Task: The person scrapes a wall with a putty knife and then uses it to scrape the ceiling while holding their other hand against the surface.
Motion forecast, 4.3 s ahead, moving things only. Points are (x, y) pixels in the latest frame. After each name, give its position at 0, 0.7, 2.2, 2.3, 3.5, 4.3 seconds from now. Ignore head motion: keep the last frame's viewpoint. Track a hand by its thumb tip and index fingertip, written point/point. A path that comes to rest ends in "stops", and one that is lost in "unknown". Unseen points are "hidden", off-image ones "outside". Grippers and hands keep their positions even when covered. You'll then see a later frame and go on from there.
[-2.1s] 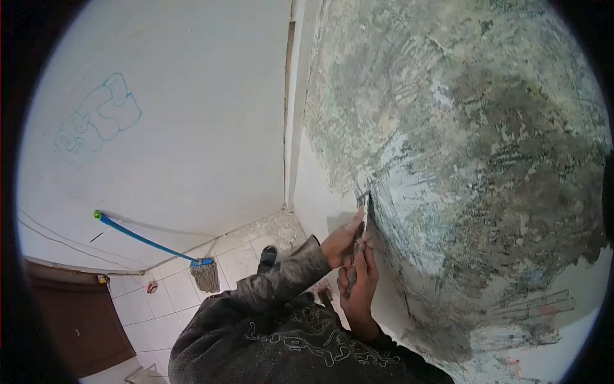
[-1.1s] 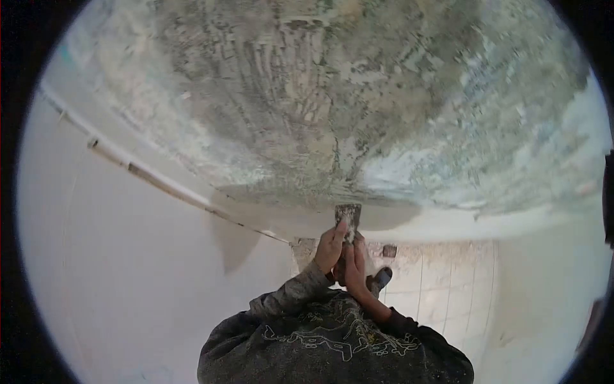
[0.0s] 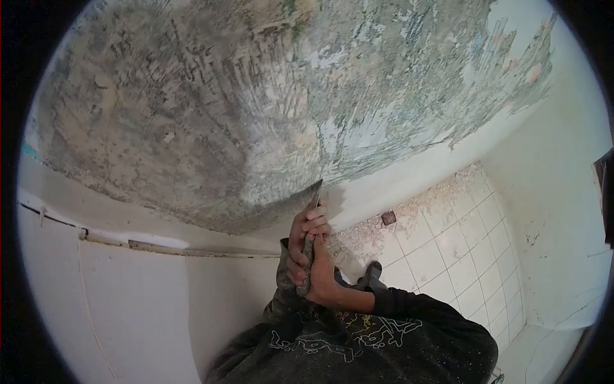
metal putty knife: (310, 235) (346, 218) (391, 214) (362, 182) (368, 204) (337, 235)
left hand: (305, 226)/(322, 199) (346, 219)/(352, 220) (272, 200)/(268, 212) (271, 200)/(268, 211) (274, 196)/(271, 207) (299, 186)/(292, 174)
right hand: (319, 234)/(303, 238) (343, 235)/(332, 246) (387, 222)/(383, 215) (365, 192)/(364, 199) (355, 197)/(365, 203) (320, 261)/(330, 259)

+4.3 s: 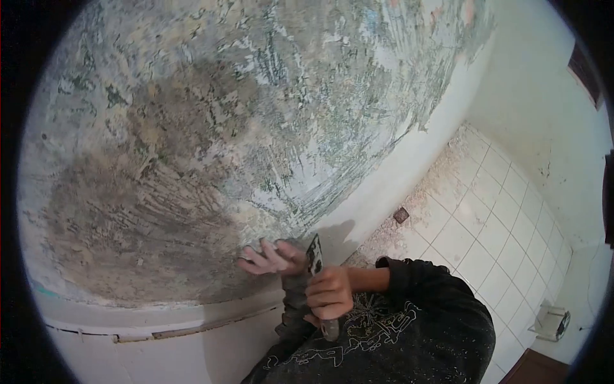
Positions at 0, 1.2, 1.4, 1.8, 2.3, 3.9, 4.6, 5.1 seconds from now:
metal putty knife: (319, 280) (331, 280) (329, 253) (326, 283) (331, 251) (369, 270) (331, 235) (329, 234)
left hand: (273, 245)/(260, 239) (294, 253)/(281, 258) (292, 252)/(280, 259) (295, 253)/(283, 260) (295, 247)/(284, 256) (227, 280)/(212, 302) unknown
right hand: (310, 309)/(319, 303) (325, 307)/(329, 298) (317, 291)/(321, 277) (320, 317)/(331, 300) (316, 263)/(292, 250) (380, 301)/(378, 287) (362, 255)/(354, 255) (346, 246)/(363, 259)

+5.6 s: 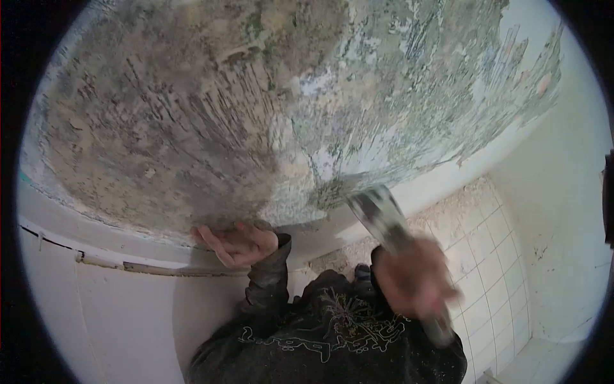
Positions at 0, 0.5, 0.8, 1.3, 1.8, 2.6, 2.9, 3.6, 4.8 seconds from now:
metal putty knife: (401, 246) (398, 271) (396, 267) (362, 267) (427, 261) (428, 295) (424, 269) (365, 209) (475, 214)
left hand: (239, 225)/(206, 237) (237, 220)/(205, 236) (238, 223)/(206, 240) (331, 200)/(298, 181) (324, 222)/(334, 203) (236, 223)/(227, 220) (238, 223)/(229, 219) (238, 225)/(233, 221) (245, 226)/(236, 212)
right hand: (396, 284)/(398, 280) (404, 287)/(402, 290) (388, 266)/(389, 279) (349, 254)/(358, 263) (407, 267)/(430, 246) (443, 337)/(443, 342) (387, 228)/(396, 236) (400, 252)/(400, 257) (478, 223)/(487, 217)

